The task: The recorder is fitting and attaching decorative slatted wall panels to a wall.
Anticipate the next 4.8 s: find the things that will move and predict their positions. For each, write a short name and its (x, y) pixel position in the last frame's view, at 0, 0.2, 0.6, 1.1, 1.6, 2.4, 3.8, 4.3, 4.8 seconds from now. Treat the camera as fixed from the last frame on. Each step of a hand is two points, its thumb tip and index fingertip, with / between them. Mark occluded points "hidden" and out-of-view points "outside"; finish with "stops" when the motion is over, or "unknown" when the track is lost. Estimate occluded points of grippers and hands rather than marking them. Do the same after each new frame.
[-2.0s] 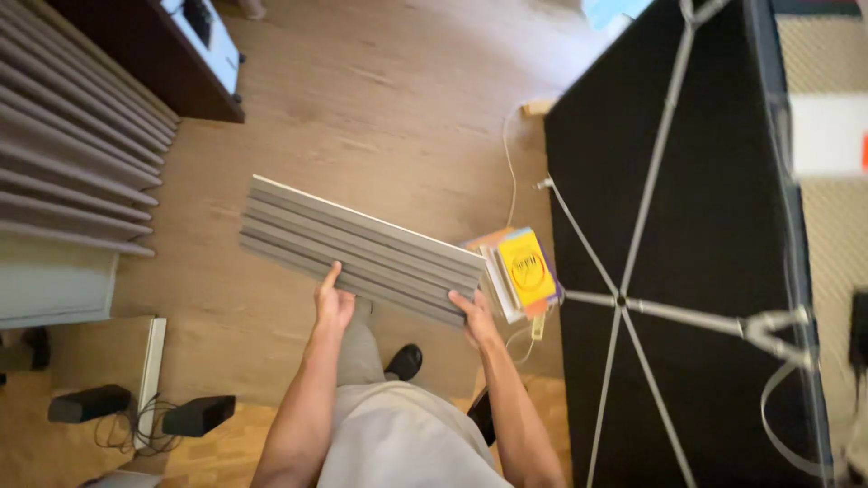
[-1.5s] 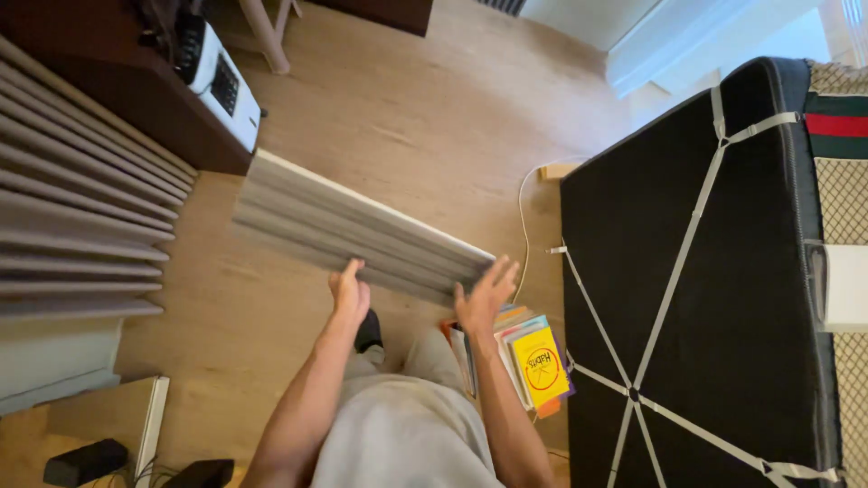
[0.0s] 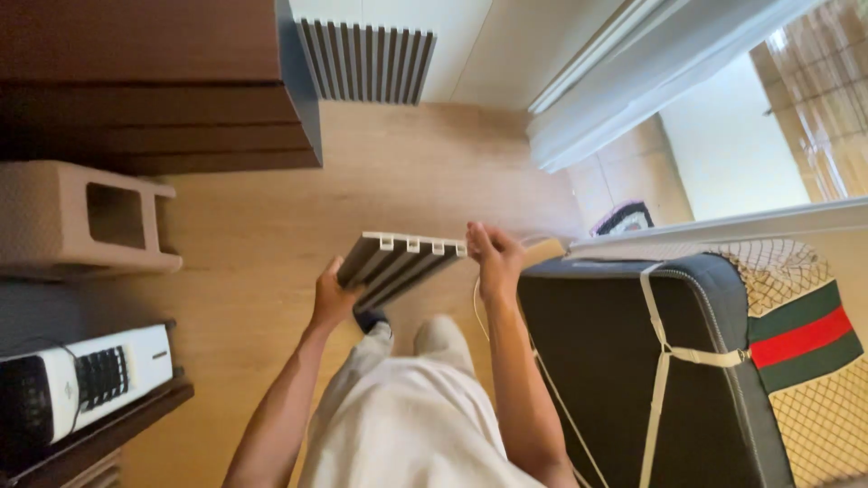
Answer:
grey slatted wall panel: (396, 268) (399, 229) (428, 158) (460, 106) (475, 61) (465, 58) (445, 85) (453, 60) (452, 77)
left hand: (363, 287)/(362, 267) (366, 249)/(360, 233) (395, 183)/(382, 173) (429, 120)/(415, 112) (430, 100)/(419, 88) (426, 94)/(414, 83) (418, 91)/(408, 75) (422, 91)/(414, 76) (422, 82)/(415, 68)
right hand: (478, 223)/(472, 226) (479, 194)/(474, 205) (503, 121)/(506, 129) (573, 73)/(572, 80) (536, 31)/(547, 0) (521, 20)/(530, 4) (553, 42)/(537, 57) (512, 28)/(516, 24) (554, 30)/(561, 21)

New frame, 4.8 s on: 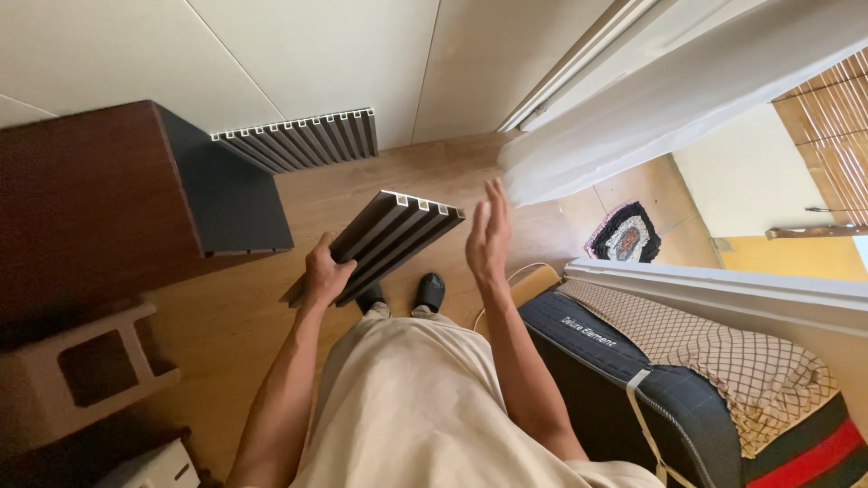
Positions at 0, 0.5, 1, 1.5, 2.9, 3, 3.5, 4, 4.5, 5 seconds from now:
grey slatted wall panel: (385, 240) (379, 245) (377, 244) (381, 227) (415, 190) (409, 191) (417, 179) (407, 136) (398, 115) (390, 115)
left hand: (352, 258)/(341, 244) (359, 261)/(346, 245) (350, 259)/(339, 237) (359, 242)/(347, 226) (403, 200)/(388, 190) (396, 201)/(381, 191) (414, 198)/(397, 190) (427, 142)/(407, 141) (412, 114)/(393, 118) (398, 103)/(379, 122)
right hand: (483, 202)/(490, 182) (434, 218)/(449, 183) (485, 194)/(487, 192) (431, 198)/(447, 179) (488, 116)/(466, 117) (506, 99)/(496, 91) (439, 145)/(436, 128) (419, 125)/(424, 119) (406, 109)/(408, 103) (393, 110)/(398, 106)

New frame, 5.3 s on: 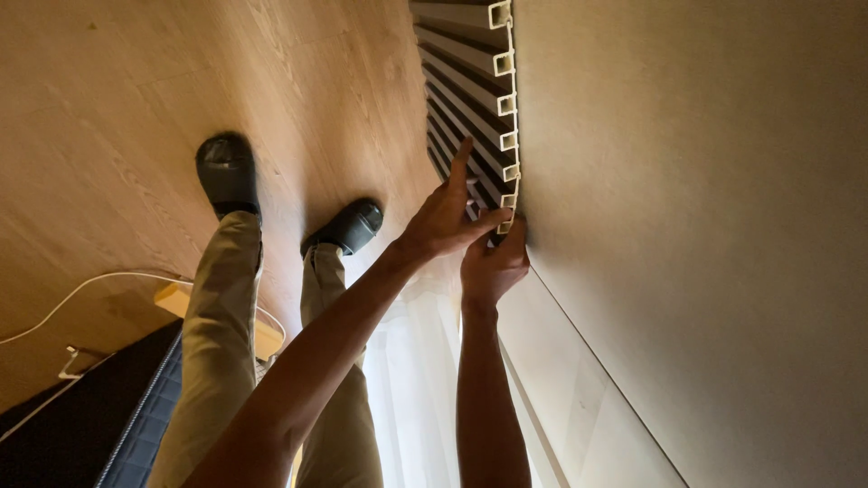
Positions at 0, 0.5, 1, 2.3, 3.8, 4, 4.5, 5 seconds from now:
grey slatted wall panel: (480, 198) (483, 220) (494, 228) (496, 229) (495, 225) (494, 228) (481, 207) (481, 207)
left hand: (509, 216)/(458, 136) (501, 213)/(490, 148) (499, 210)/(498, 165) (493, 198)/(485, 158) (490, 194)/(497, 146) (489, 195)/(487, 145) (450, 176)/(440, 129) outside
right hand: (489, 210)/(497, 219) (488, 260)/(519, 264) (489, 236)/(499, 227) (478, 244)/(485, 226) (485, 232)/(490, 220) (479, 249)/(476, 239) (450, 232)/(451, 211) outside

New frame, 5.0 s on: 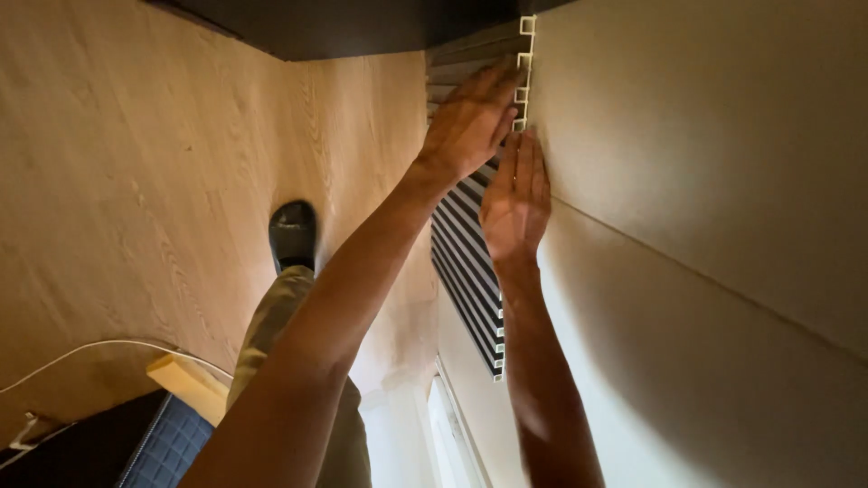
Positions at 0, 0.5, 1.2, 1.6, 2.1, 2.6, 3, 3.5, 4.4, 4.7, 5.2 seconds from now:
left hand: (514, 108)/(520, 64) (508, 115)/(520, 81) (498, 107)/(516, 74) (521, 136)/(522, 89) (520, 137)/(521, 91) (523, 159)/(522, 88) (523, 164)/(517, 99) (518, 229)/(512, 158) (490, 334)/(478, 311) (493, 316)/(491, 322) (497, 315)/(498, 319)
right hand: (508, 166)/(515, 134) (503, 144)/(511, 117) (483, 185)/(504, 151) (486, 202)/(510, 176) (488, 209)/(509, 178) (481, 248)/(507, 218) (483, 277)/(509, 248) (483, 304)/(509, 274) (468, 367)/(505, 350) (493, 384)/(493, 387) (509, 372)/(494, 355)

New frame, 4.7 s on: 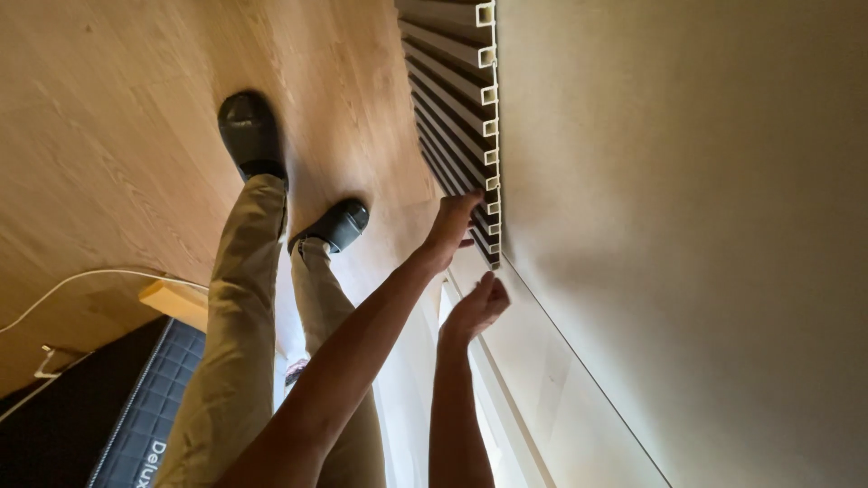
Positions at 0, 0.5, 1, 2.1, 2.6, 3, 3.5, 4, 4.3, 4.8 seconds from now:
right hand: (489, 276)/(491, 280) (508, 261)/(490, 245) (508, 266)/(491, 252) outside unknown

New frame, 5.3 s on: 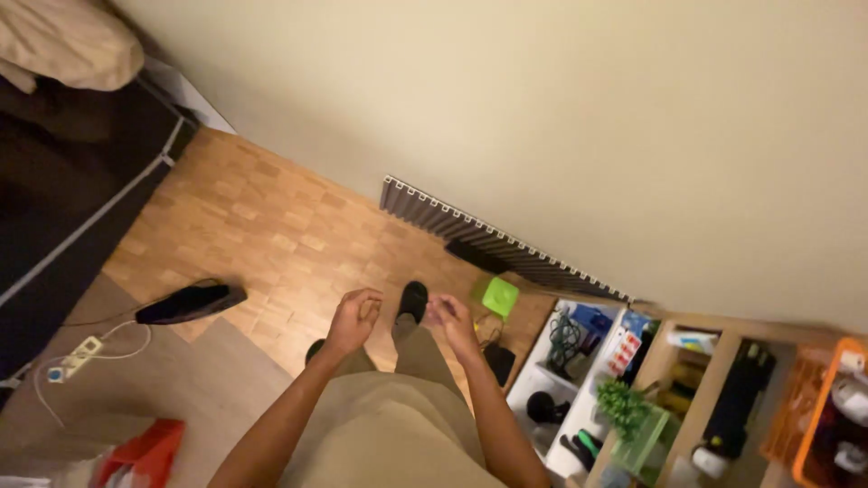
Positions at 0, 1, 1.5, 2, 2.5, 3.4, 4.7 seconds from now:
grey slatted wall panel: (399, 199) (416, 202) (408, 202) (390, 242) (330, 255) (281, 355) outside
left hand: (379, 307)/(381, 299) (428, 198)/(428, 187) (404, 192)/(407, 186) (391, 224)/(384, 210) (275, 258)/(256, 255) (373, 432)/(392, 436) outside
right hand: (440, 302)/(433, 301) (436, 222)/(430, 197) (436, 222)/(432, 195) (415, 235)/(408, 230) (322, 239)/(314, 247) (239, 362)/(226, 365) outside

